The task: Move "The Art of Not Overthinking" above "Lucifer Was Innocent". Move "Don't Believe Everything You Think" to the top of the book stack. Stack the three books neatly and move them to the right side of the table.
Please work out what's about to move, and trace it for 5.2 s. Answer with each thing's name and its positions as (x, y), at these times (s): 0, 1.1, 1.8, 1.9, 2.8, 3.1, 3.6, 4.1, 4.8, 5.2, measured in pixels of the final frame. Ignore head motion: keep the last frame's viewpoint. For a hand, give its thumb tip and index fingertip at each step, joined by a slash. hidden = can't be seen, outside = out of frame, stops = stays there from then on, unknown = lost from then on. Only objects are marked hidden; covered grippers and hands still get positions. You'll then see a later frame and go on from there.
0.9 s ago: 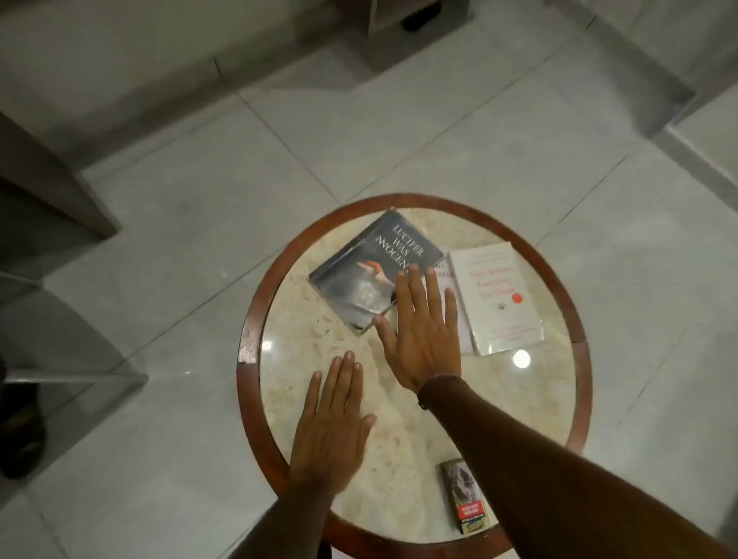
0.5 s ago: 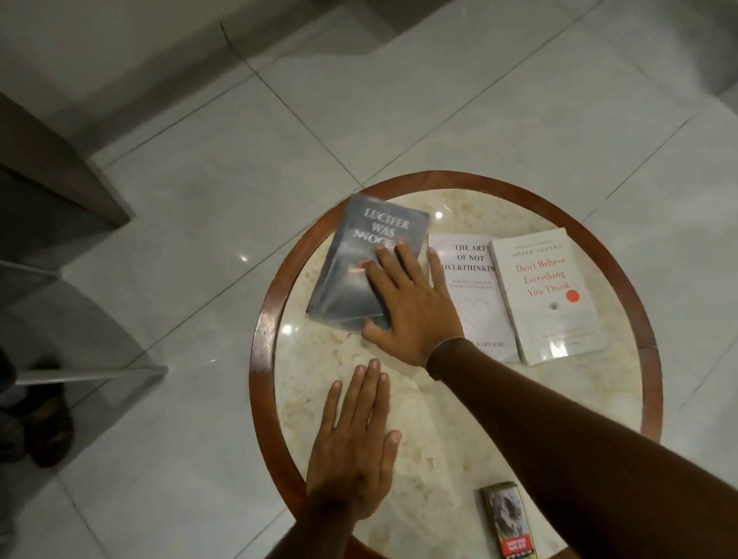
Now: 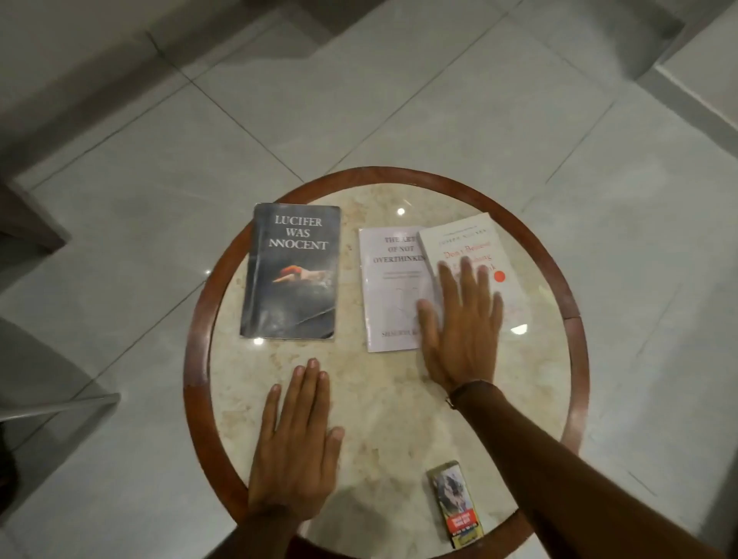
dark book "Lucifer Was Innocent": (292, 272) (292, 272) (292, 272) (292, 272) (292, 272) (292, 272) hidden hidden hidden (254, 224)
pale lilac book "The Art of Not Overthinking": (395, 288) (403, 285) (282, 270) (279, 270) (285, 271) (285, 271) (285, 271) hidden hidden (287, 253)
white book "Don't Believe Everything You Think": (473, 272) (520, 297) (520, 297) (520, 297) (501, 303) (456, 314) (371, 278) (292, 270) (304, 275) (302, 281)
left hand: (338, 425)/(320, 377) (340, 425)/(323, 376) (340, 422)/(327, 376) (341, 420)/(327, 375) (334, 428)/(320, 375) (336, 427)/(321, 375) (338, 424)/(325, 375) (342, 425)/(333, 374) (266, 280)/(255, 260) (257, 292)/(236, 253)
right hand: (426, 305)/(449, 269) (424, 304)/(435, 294) (304, 289)/(327, 280) (299, 290)/(330, 286) (487, 324)/(539, 314) (469, 331)/(491, 326) (391, 304)/(388, 288) (308, 280)/(336, 278) (315, 280)/(339, 261) (311, 285)/(323, 259)

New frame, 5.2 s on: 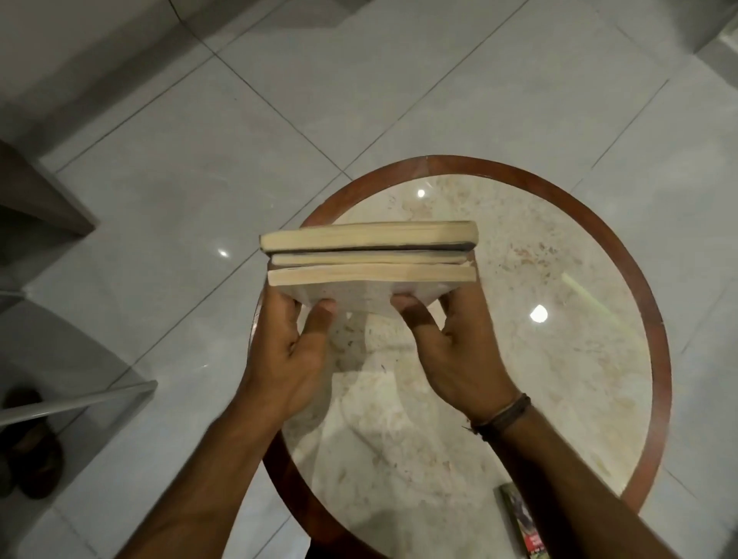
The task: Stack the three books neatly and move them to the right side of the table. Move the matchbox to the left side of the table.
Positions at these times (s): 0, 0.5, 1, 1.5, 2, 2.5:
dark book "Lucifer Was Innocent": (369, 237) (371, 230) (607, 257) (611, 279) hidden hidden
white book "Don't Believe Everything You Think": (371, 285) (365, 283) (562, 330) (568, 338) (566, 321) (566, 321)
small matchbox with red label: (522, 522) (522, 522) (522, 522) (522, 522) (522, 522) (477, 435)
left hand: (337, 301)/(309, 257) (342, 310)/(313, 265) (529, 351)/(520, 319) (566, 362)/(538, 323) (412, 464)/(391, 408) (377, 445)/(367, 391)
right hand: (398, 295)/(408, 265) (398, 307)/(404, 276) (594, 374)/(608, 353) (606, 370)/(643, 369) (552, 557)/(571, 528) (477, 493)/(493, 454)

